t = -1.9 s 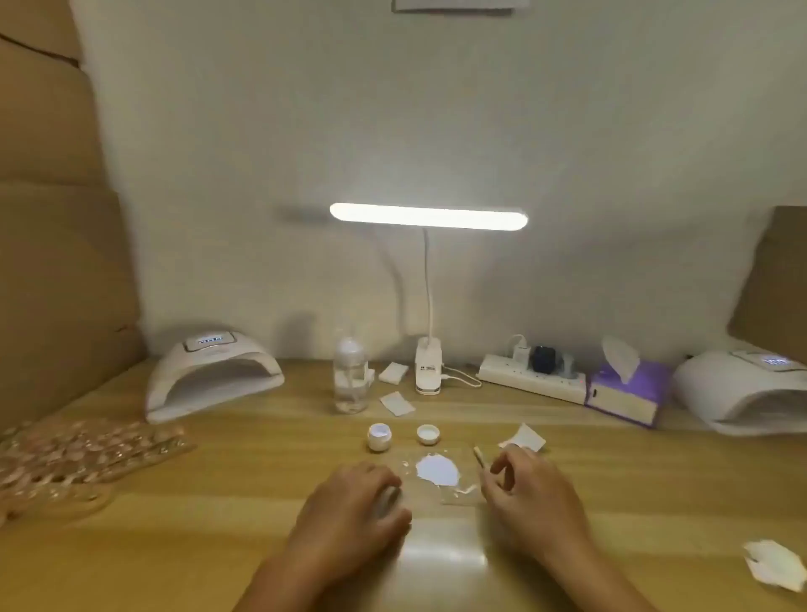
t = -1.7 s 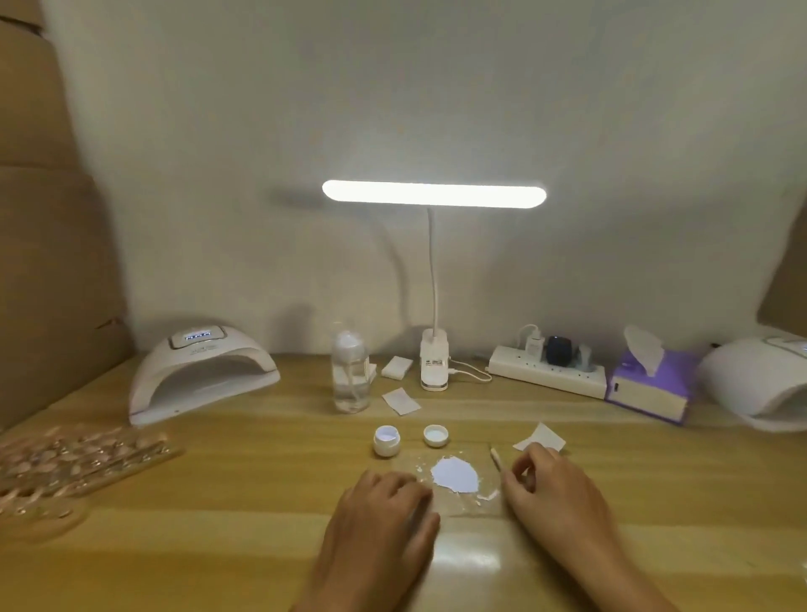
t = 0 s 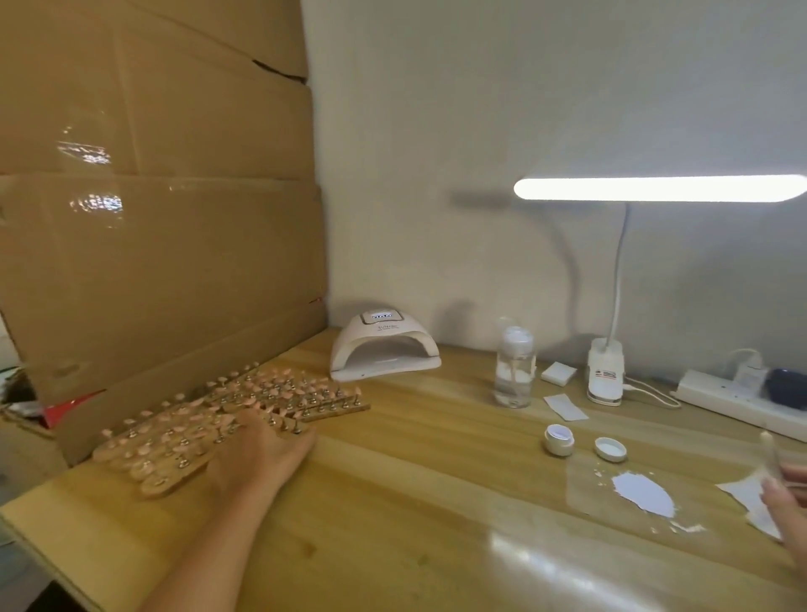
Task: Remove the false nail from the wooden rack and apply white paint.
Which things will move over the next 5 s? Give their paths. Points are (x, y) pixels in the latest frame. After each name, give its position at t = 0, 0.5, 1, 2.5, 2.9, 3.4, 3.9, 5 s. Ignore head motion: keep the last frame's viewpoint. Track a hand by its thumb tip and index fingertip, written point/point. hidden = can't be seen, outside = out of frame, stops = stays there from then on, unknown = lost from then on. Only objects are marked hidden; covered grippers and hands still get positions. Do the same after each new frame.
cream dotting tool: hidden (756, 458) (755, 492) (759, 482) (765, 482) (785, 462) (788, 453) (780, 503)
wooden nail rack: (285, 425) (270, 438) (467, 573) (672, 546) (672, 546) (656, 542) outside (693, 558)
pink false nail on metal stand: hidden hidden (513, 542) (735, 546) (736, 547) (707, 528) (737, 563) (635, 522)
pink false nail on metal stand: hidden hidden (490, 543) (702, 536) (704, 537) (682, 526) (723, 577) (663, 533)
left hand: (314, 425)/(244, 421) (301, 448)/(250, 437) (427, 608)/(429, 539) (614, 521)/(619, 516) (619, 522)/(623, 516) (638, 562)/(640, 523) (661, 586)/(679, 579) (669, 554)/(640, 526)

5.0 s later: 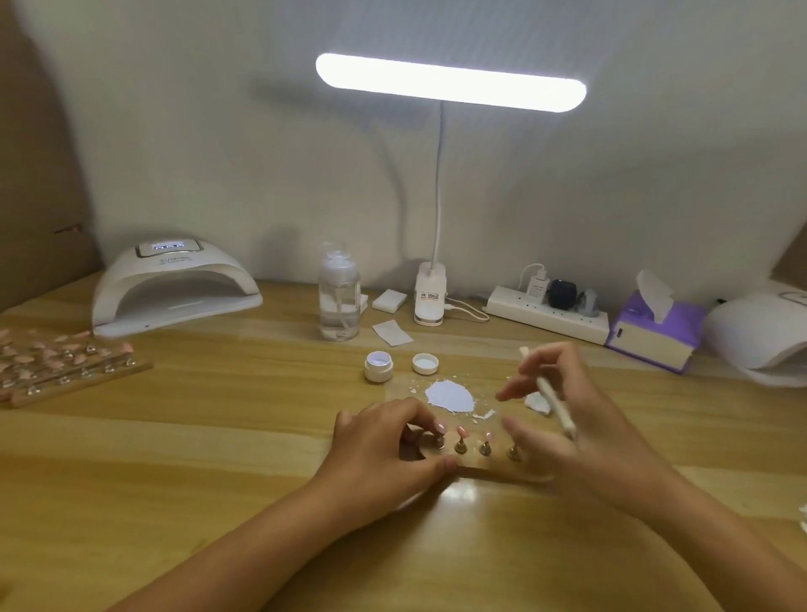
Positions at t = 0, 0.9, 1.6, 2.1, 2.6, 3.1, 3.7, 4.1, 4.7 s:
cream dotting tool: (547, 391) (495, 440) (584, 441) (558, 353) (524, 383) (516, 400) stops
wooden nail rack: (482, 457) (482, 466) (564, 458) (589, 433) stops
pink false nail on metal stand: (462, 439) hidden (555, 449) hidden hidden hidden hidden hidden hidden
left hand: (465, 457)/(443, 437) (449, 448)/(451, 444) (448, 449)/(453, 448) (447, 438)/(449, 439) (453, 433)/(451, 436) stops
right hand: (503, 424)/(519, 378) (449, 441)/(477, 411) (536, 476)/(551, 414) (527, 347)/(513, 386) (483, 367)/(494, 388) (478, 397)/(493, 407) (475, 394)/(491, 407) (475, 389)/(489, 405) (474, 388)/(489, 404)

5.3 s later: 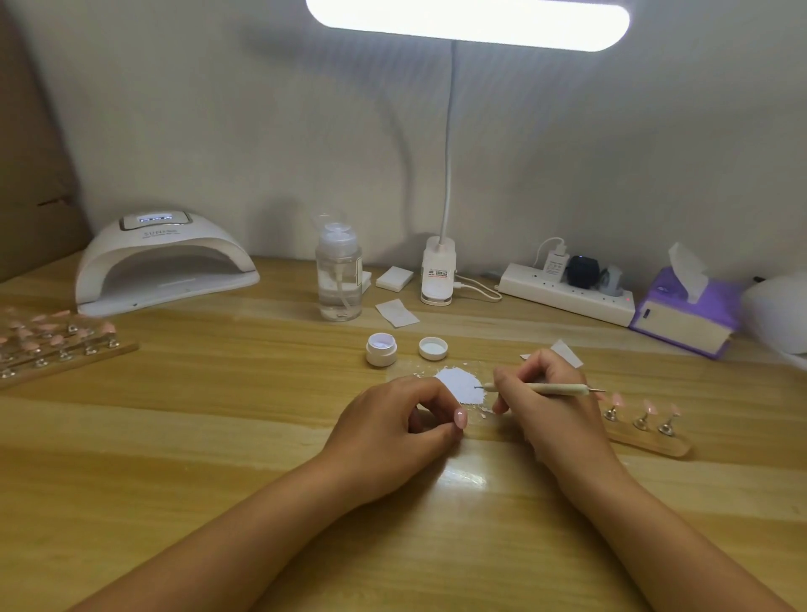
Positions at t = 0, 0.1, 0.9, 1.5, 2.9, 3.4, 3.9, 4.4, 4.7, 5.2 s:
cream dotting tool: (538, 389) (538, 389) (547, 400) (545, 401) (557, 393) (539, 392) (540, 390) (550, 405) stops
right hand: (495, 370)/(511, 389) (495, 366)/(511, 386) (488, 392)/(517, 408) (484, 395)/(503, 403) (502, 382)/(518, 393) (485, 374)/(506, 396) (488, 374)/(507, 394) (487, 398)/(510, 409) (481, 400)/(504, 411) (482, 401)/(503, 412)

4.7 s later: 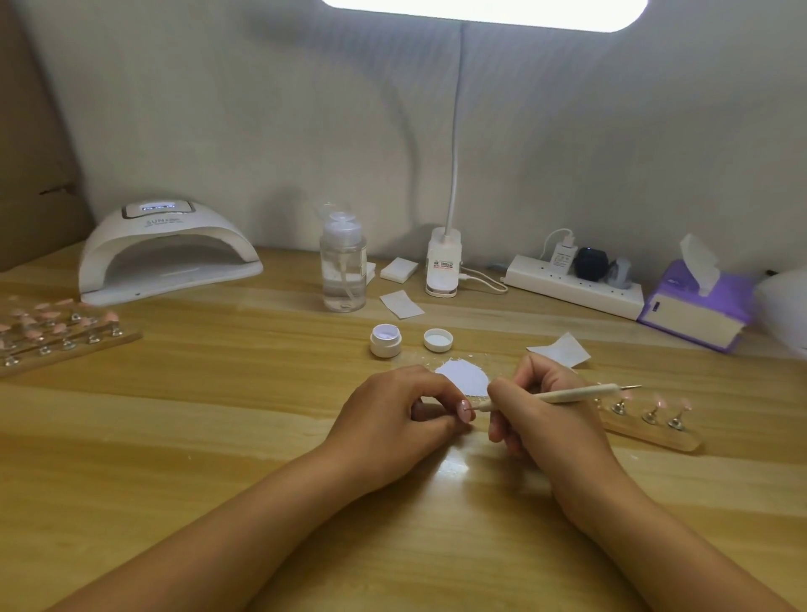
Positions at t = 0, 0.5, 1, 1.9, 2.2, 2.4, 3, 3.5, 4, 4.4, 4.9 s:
cream dotting tool: (555, 397) (555, 398) (556, 397) (542, 385) (532, 387) (533, 387) (554, 380) (549, 398) (544, 399) (548, 398) (560, 397)
left hand: (470, 419)/(471, 421) (470, 421)/(472, 420) (469, 419)/(471, 418) (467, 418)/(471, 421) (468, 418)/(471, 418) (468, 417)/(471, 417) (456, 411)/(463, 414) stops
right hand: (488, 391)/(511, 403) (488, 392)/(511, 404) (490, 388)/(515, 402) (498, 369)/(515, 385) (486, 367)/(505, 386) (486, 367)/(505, 387) (503, 341)/(513, 353) (483, 386)/(505, 399) (476, 384)/(500, 400) (479, 383)/(503, 398) (492, 382)/(514, 399)

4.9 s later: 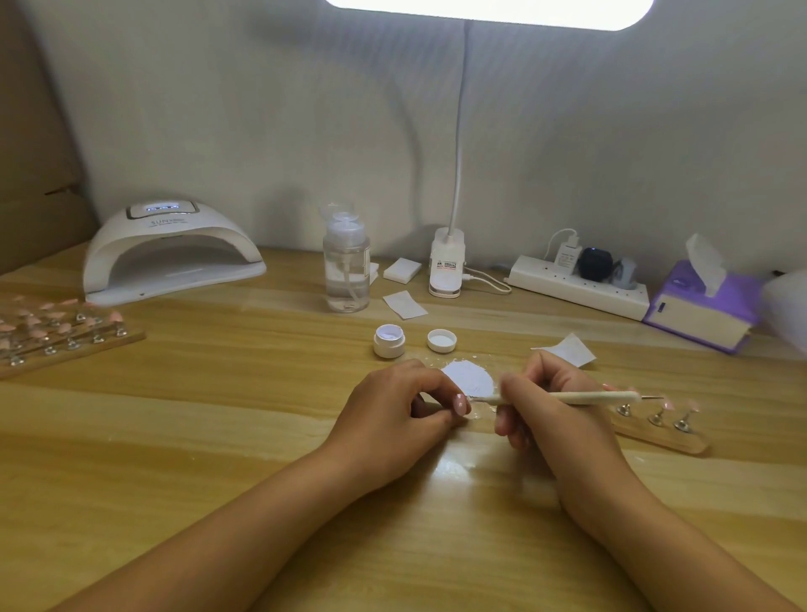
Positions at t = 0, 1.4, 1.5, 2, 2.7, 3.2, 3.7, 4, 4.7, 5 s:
cream dotting tool: (565, 399) (549, 400) (549, 400) (582, 394) (553, 398) (557, 396) (554, 397) (578, 393) (556, 395) (554, 396)
right hand: (496, 383)/(519, 400) (486, 400)/(508, 412) (485, 400)/(507, 412) (517, 378)/(544, 398) (486, 394)/(507, 407) (491, 390)/(516, 406) (488, 389)/(513, 406) (513, 379)/(541, 402) (488, 389)/(512, 406) (487, 390)/(509, 404)

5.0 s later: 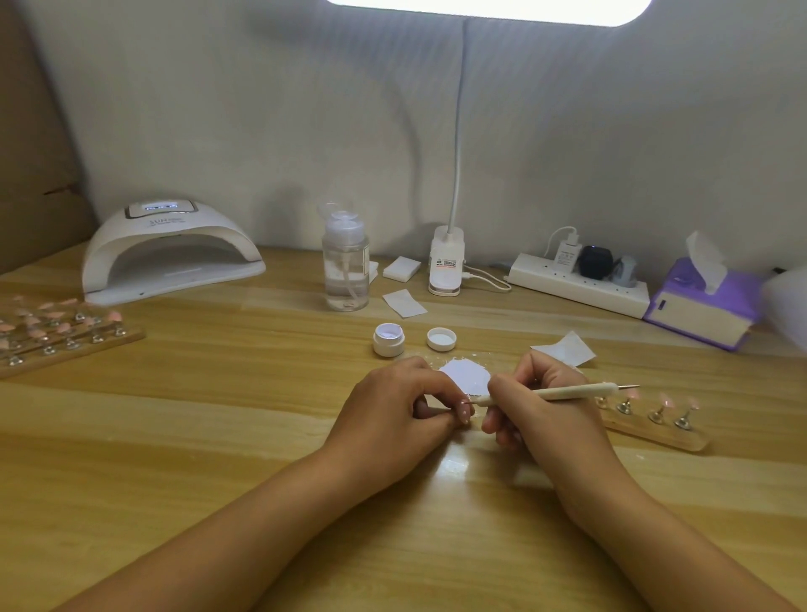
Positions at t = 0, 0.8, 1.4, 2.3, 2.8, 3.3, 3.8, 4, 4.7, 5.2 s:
cream dotting tool: (554, 394) (579, 388) (699, 354) (633, 401) (603, 411) (575, 411) (668, 383) (662, 383) (588, 383) (558, 355)
wooden nail rack: (644, 427) (644, 427) (644, 427) (556, 411) (530, 419) (513, 418) (610, 378) (609, 374) (622, 378) (622, 378)
pink false nail on metal stand: (463, 411) (463, 409) (464, 397) (465, 391) (459, 399) (440, 407) (548, 345) (555, 342) hidden hidden
pink false nail on metal stand: hidden hidden (608, 395) (519, 396) (493, 405) (471, 409) (447, 396) (438, 391) (429, 394) (429, 394)
left hand: (465, 415)/(472, 413) (459, 415)/(472, 415) (468, 404)/(470, 404) (465, 396)/(470, 393) (459, 406)/(463, 402) (475, 415)/(477, 407) (452, 398)/(456, 401) (439, 391)/(442, 396) (395, 359)/(385, 336) (408, 349)/(386, 334)
right hand: (486, 388)/(509, 402) (522, 363)/(543, 386) (624, 371)/(646, 343) (562, 438)/(577, 374) (539, 445)/(552, 378) (521, 444)/(534, 389) (601, 399)/(634, 355) (599, 397)/(632, 357) (552, 340)/(555, 339) (520, 347)/(503, 347)

